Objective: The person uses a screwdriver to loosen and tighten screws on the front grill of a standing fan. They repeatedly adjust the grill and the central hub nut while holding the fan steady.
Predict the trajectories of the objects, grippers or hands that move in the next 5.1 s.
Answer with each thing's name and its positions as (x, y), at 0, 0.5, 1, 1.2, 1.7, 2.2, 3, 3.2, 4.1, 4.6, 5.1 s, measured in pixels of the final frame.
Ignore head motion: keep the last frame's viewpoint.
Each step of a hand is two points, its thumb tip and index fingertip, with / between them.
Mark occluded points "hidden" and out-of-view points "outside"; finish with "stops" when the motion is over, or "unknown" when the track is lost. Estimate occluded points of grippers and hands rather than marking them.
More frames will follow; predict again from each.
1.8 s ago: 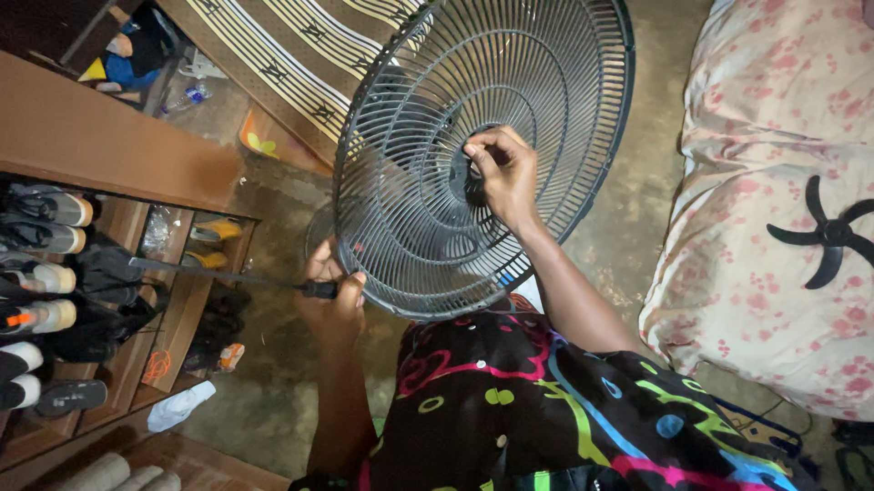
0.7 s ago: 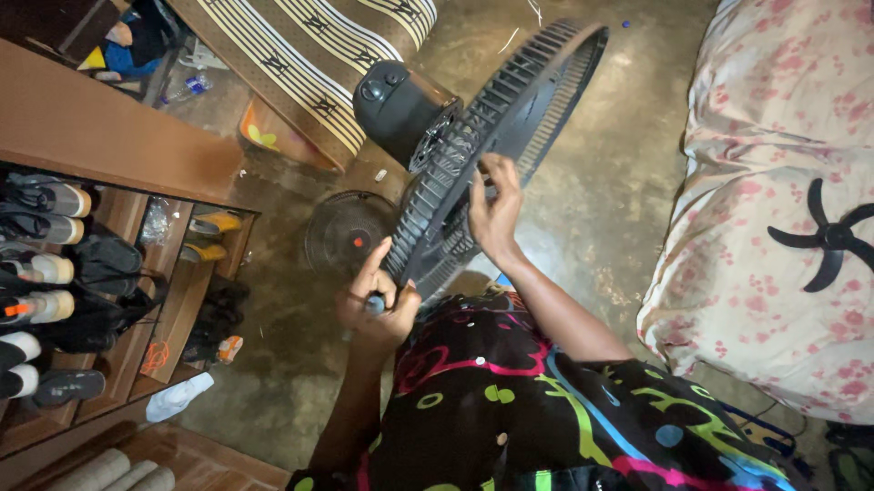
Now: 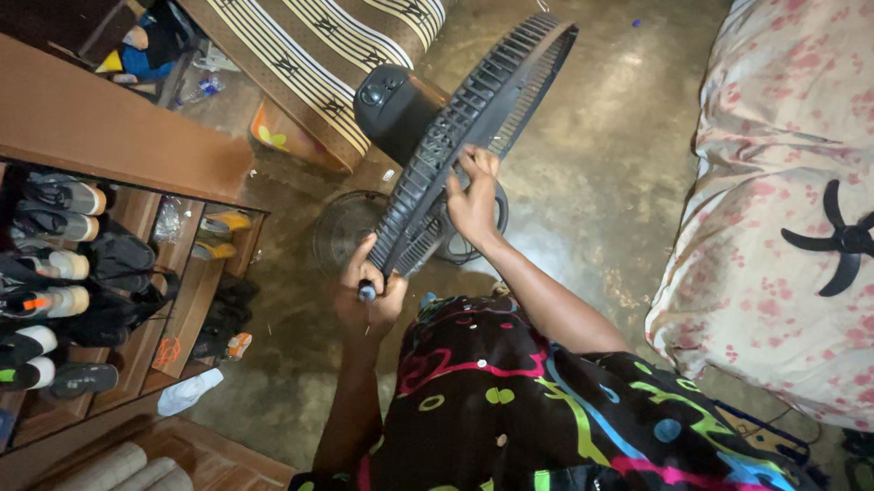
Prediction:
black rear fan grill: (467, 153) (450, 142) (445, 145) (446, 139) (471, 134) (482, 138) (622, 172) (642, 183) (608, 184) stops
long black-handled screwdriver: (366, 296) (349, 268) (351, 269) (353, 266) (384, 256) (430, 267) (595, 371) (604, 376) (499, 74) (496, 83) (492, 86)
black standing fan body with motor housing: (396, 112) (396, 112) (396, 112) (396, 112) (396, 112) (396, 112) (396, 112) (396, 112) (527, 136) (520, 127) (518, 126)
left hand: (400, 272)/(369, 236) (378, 260)/(345, 231) (367, 252)/(343, 232) (367, 247)/(344, 227) (394, 229)/(378, 213) (411, 240)/(388, 221) (570, 320)/(551, 260) (580, 327)/(568, 265) (510, 135)/(495, 112) (511, 136)/(494, 105) (509, 136)/(486, 103)
right hand: (448, 174)/(454, 150) (427, 171)/(434, 141) (426, 173)/(430, 152) (428, 166)/(431, 143) (452, 161)/(445, 145) (462, 173)/(456, 145) (561, 217)/(564, 194) (577, 228)/(580, 205) (542, 204)/(550, 183) (551, 212)/(560, 191) (548, 216)/(557, 196)

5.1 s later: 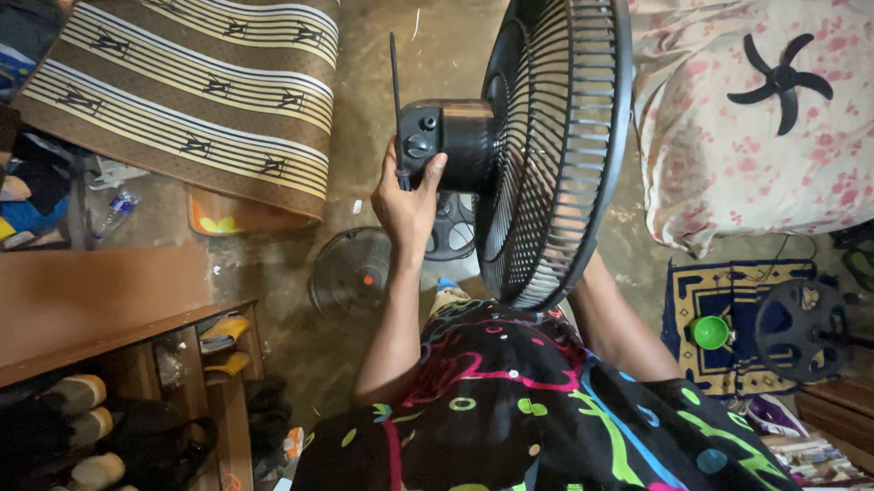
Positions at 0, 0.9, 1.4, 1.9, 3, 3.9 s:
black rear fan grill: (553, 145) (535, 153) (520, 157) (432, 150) (382, 164) (410, 163)
long black-handled screwdriver: (397, 115) (381, 129) (370, 149) (285, 121) (291, 216) (320, 193)
black standing fan body with motor housing: (447, 145) (443, 152) (436, 162) (355, 153) (347, 197) (347, 197)
left hand: (442, 156)/(400, 132) (430, 165)/(398, 149) (418, 170)/(392, 162) (342, 153)/(329, 143) (338, 258)/(299, 236) (375, 248)/(339, 228)
right hand: (515, 201)/(512, 176) (498, 207)/(495, 180) (483, 208)/(481, 179) (404, 206)/(409, 175) (350, 205)/(358, 149) (382, 202)/(387, 151)

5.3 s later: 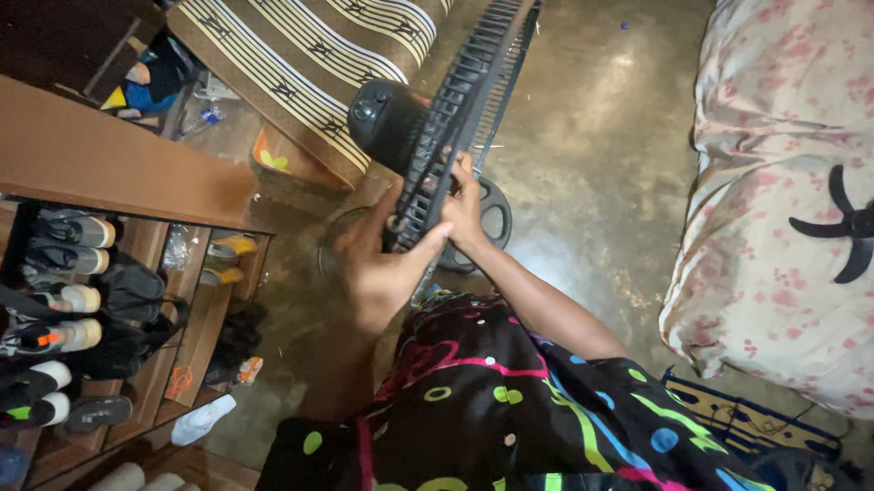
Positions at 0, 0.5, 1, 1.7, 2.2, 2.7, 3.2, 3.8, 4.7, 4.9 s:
black rear fan grill: (462, 136) (497, 158) (538, 170) (587, 208) (566, 203) (564, 201) (568, 199) (574, 196) stops
long black-handled screwdriver: (407, 198) (449, 185) (443, 191) (439, 107) (438, 88) (432, 85) (437, 92) (444, 100) stops
black standing fan body with motor housing: (386, 123) (386, 123) (386, 123) (461, 146) (470, 149) (465, 146) (464, 145) (444, 137) stops
left hand: (447, 230)/(415, 186) (458, 240)/(438, 186) (455, 225)/(452, 181) (452, 150)/(445, 135) (449, 144)/(442, 134) (444, 140)/(436, 131) (449, 145)/(440, 135) (447, 142)/(436, 127) stops
right hand: (429, 183)/(432, 155) (484, 186)/(477, 172) (497, 213)/(491, 201) (534, 244)/(531, 231) (523, 227)/(520, 214) stops

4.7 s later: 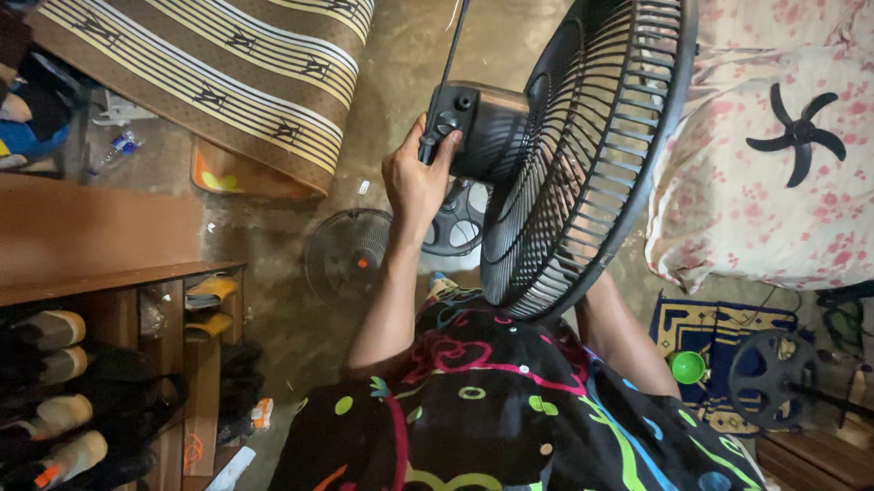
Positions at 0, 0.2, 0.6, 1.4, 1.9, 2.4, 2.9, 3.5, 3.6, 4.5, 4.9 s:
black rear fan grill: (590, 153) (590, 154) (586, 145) (504, 112) (499, 117) (507, 118) (510, 122) (512, 110) (511, 106) (506, 115) (500, 112)
long black-handled screwdriver: (444, 82) (444, 82) (451, 77) (382, 24) (377, 35) (392, 17) (389, 24) (375, 25) (374, 18) (376, 28) (376, 40)
black standing fan body with motor housing: (478, 131) (480, 132) (482, 132) (415, 78) (406, 83) (417, 80) (418, 87) (417, 89) (414, 86) (419, 92) (414, 93)
left hand: (456, 133)/(431, 112) (458, 133)/(429, 112) (461, 133)/(443, 118) (408, 89)/(399, 69) (401, 94)/(396, 78) (407, 89)/(399, 71) (404, 94)/(399, 70) (403, 94)/(388, 66) (404, 94)/(390, 68) (404, 99)/(389, 69) (401, 97)/(381, 66)
right hand: (537, 199)/(531, 185) (534, 200)/(528, 186) (526, 198)/(521, 184) (495, 132)/(482, 112) (485, 117)/(478, 118) (489, 115)/(485, 119) (499, 126)/(499, 123) (503, 117)/(505, 116) (499, 116)/(504, 115) (495, 117)/(492, 113) (485, 116)/(483, 112)

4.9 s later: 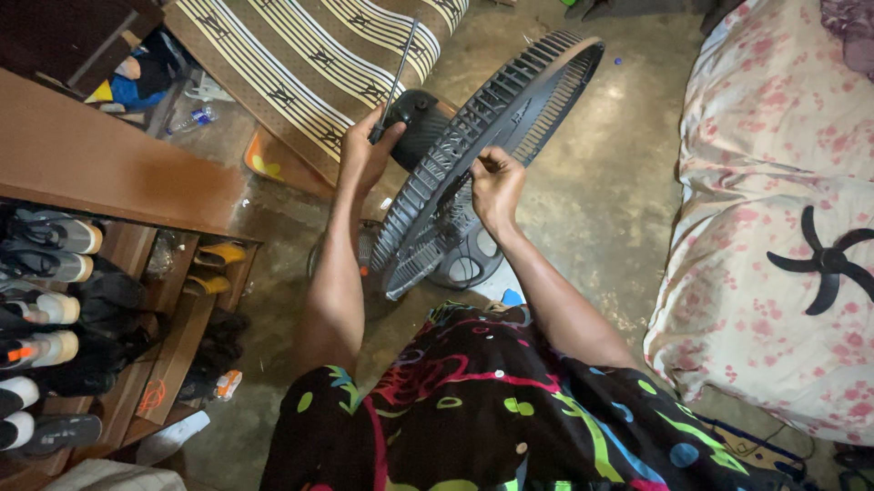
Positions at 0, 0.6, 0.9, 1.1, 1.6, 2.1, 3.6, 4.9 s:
black rear fan grill: (482, 161) (479, 147) stops
long black-handled screwdriver: (395, 82) (439, 229) (455, 177) (445, 182) stops
left hand: (403, 127)/(395, 101) (451, 226)/(390, 172) (413, 214)/(394, 184) (408, 215)/(388, 186) (403, 206)/(385, 186) stops

